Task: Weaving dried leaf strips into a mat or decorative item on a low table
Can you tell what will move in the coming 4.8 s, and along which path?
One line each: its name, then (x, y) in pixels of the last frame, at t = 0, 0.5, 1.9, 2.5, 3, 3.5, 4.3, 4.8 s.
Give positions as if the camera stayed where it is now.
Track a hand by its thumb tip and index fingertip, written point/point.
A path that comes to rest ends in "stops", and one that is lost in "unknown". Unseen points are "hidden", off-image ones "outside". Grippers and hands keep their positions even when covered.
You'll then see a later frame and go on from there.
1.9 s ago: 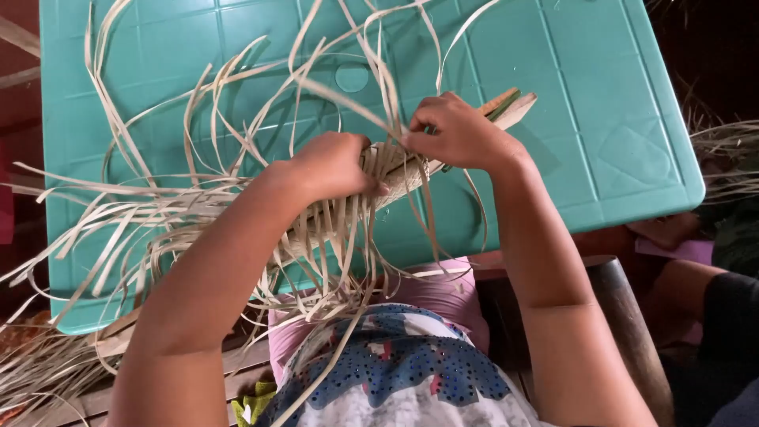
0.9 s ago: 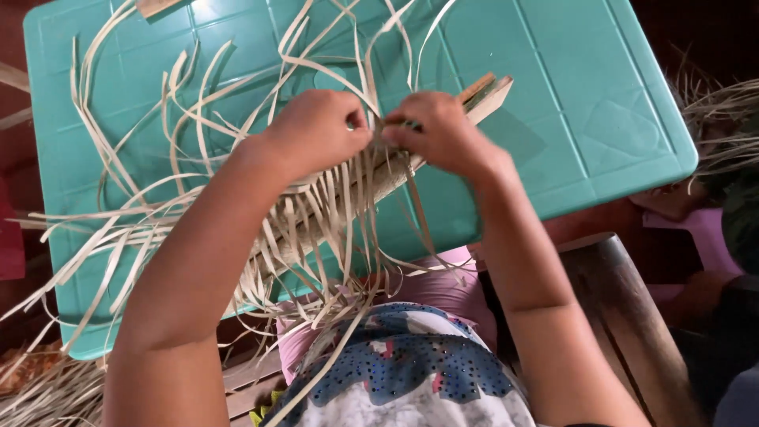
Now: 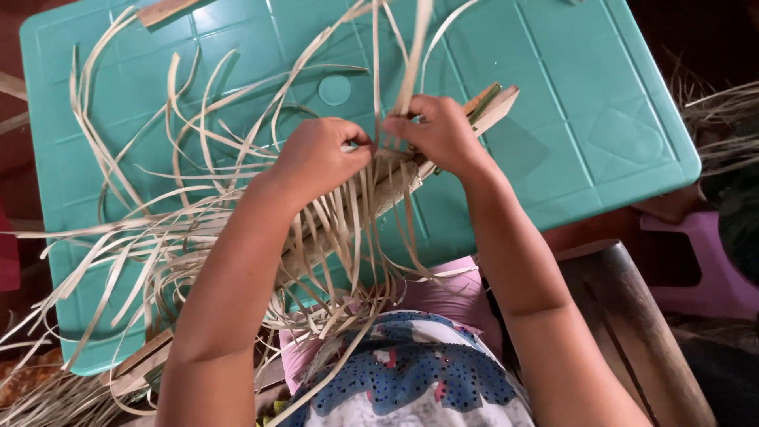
left hand: (373, 151)/(368, 148) (371, 150)/(370, 155) (375, 158)/(375, 166) (381, 157)/(377, 157) (383, 159)/(377, 159) (382, 152)/(368, 166) (395, 154)/(380, 156) (390, 151)/(378, 157)
right hand: (380, 126)/(394, 127) (379, 144)/(382, 134) (381, 191)/(393, 185) (408, 120)/(419, 116) (404, 154)/(428, 159) (431, 173)/(437, 173) (408, 128)/(424, 119) (427, 92)/(452, 56)

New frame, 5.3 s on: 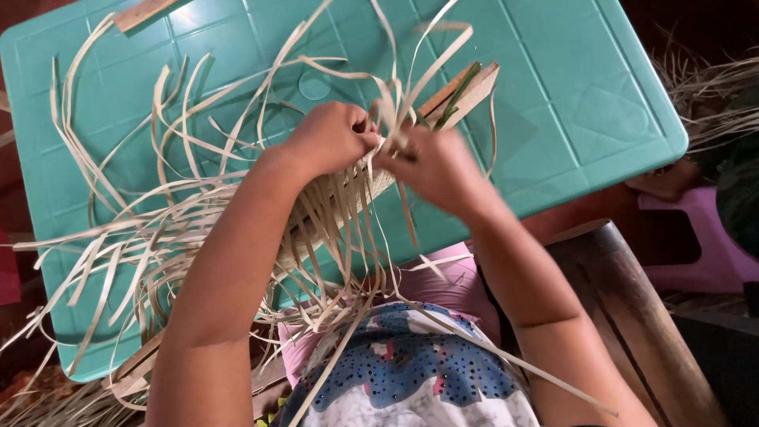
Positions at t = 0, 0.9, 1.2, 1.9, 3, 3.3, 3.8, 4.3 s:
leaf-strip weaving on wooden slats: (323, 213) (329, 205) (330, 205) (325, 208) (317, 205) (313, 207) (310, 215) (306, 228)
left hand: (374, 138)/(355, 150) (380, 138)/(366, 150) (379, 135)/(362, 148) (382, 138)/(366, 143) (318, 5)/(325, 31) (259, 46)/(253, 141) (384, 137)/(369, 143) (390, 136)/(375, 139)
right hand: (379, 163)/(394, 160) (391, 178)/(393, 175) (392, 192)/(396, 180) (404, 142)/(395, 140) (473, 198)/(457, 143) (535, 146)/(584, 105) (450, 251)/(433, 232) (393, 138)/(397, 132)

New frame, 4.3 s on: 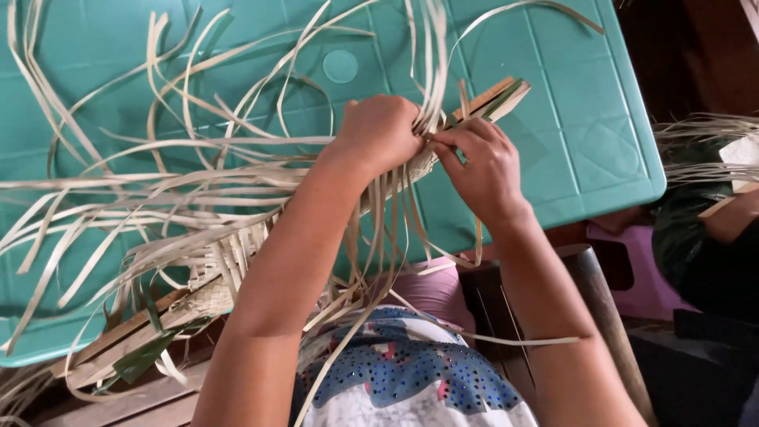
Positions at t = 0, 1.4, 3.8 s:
left hand: (424, 138)/(406, 138) (410, 129)/(401, 144) (408, 136)/(387, 142)

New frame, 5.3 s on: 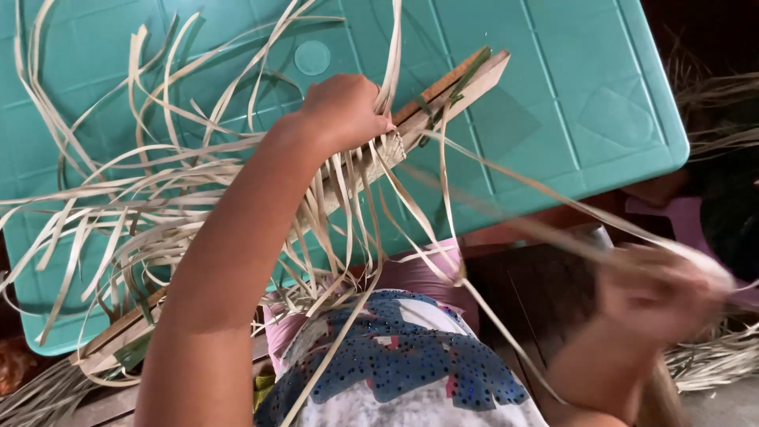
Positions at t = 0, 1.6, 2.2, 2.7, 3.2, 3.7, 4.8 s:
leaf-strip weaving on wooden slats: (318, 192) (321, 187) (337, 181) (344, 176) stops
right hand: (660, 270)/(663, 273) (400, 120)/(408, 114) (412, 113)/(417, 111) (416, 112)/(423, 116) (412, 113)/(412, 118) (410, 116)/(415, 117) (415, 106)/(412, 113)

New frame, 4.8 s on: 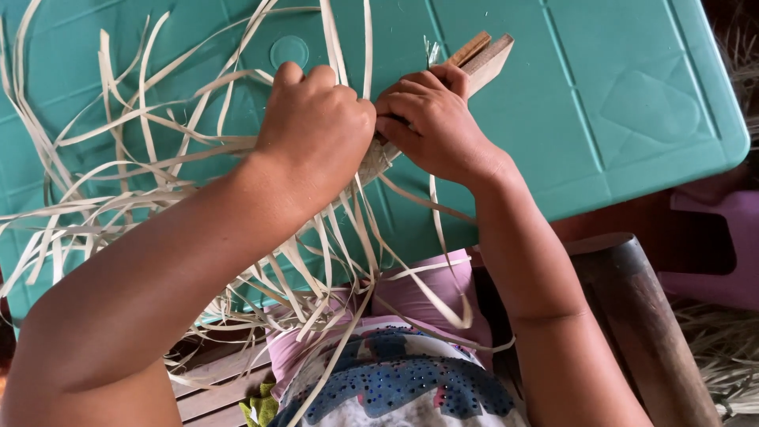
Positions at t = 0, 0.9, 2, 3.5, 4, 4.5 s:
left hand: (340, 124)/(348, 133) (363, 105)/(360, 113) (376, 132)/(361, 109) (377, 114)/(356, 108) (371, 120)/(352, 121) (347, 115)/(347, 119)
right hand: (379, 116)/(378, 123) (387, 125)/(399, 127) (377, 130)/(391, 120) (383, 131)/(383, 124) (381, 125)/(385, 124) (380, 124)/(383, 128)

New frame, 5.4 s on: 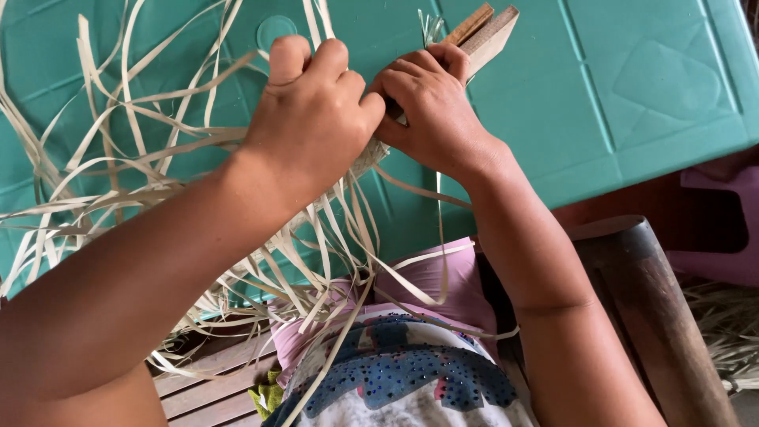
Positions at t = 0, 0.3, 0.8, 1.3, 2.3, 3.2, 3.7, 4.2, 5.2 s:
leaf-strip weaving on wooden slats: (306, 190) (308, 188) (305, 192) (304, 191) (305, 192) (294, 200) stops
left hand: (335, 94)/(341, 124) (333, 105)/(343, 131) (340, 96)/(339, 112) (339, 88)/(352, 116) (326, 125)/(344, 133) (342, 101)/(337, 114) (363, 98)/(335, 108) (356, 100)/(325, 120) (370, 111)/(361, 113)

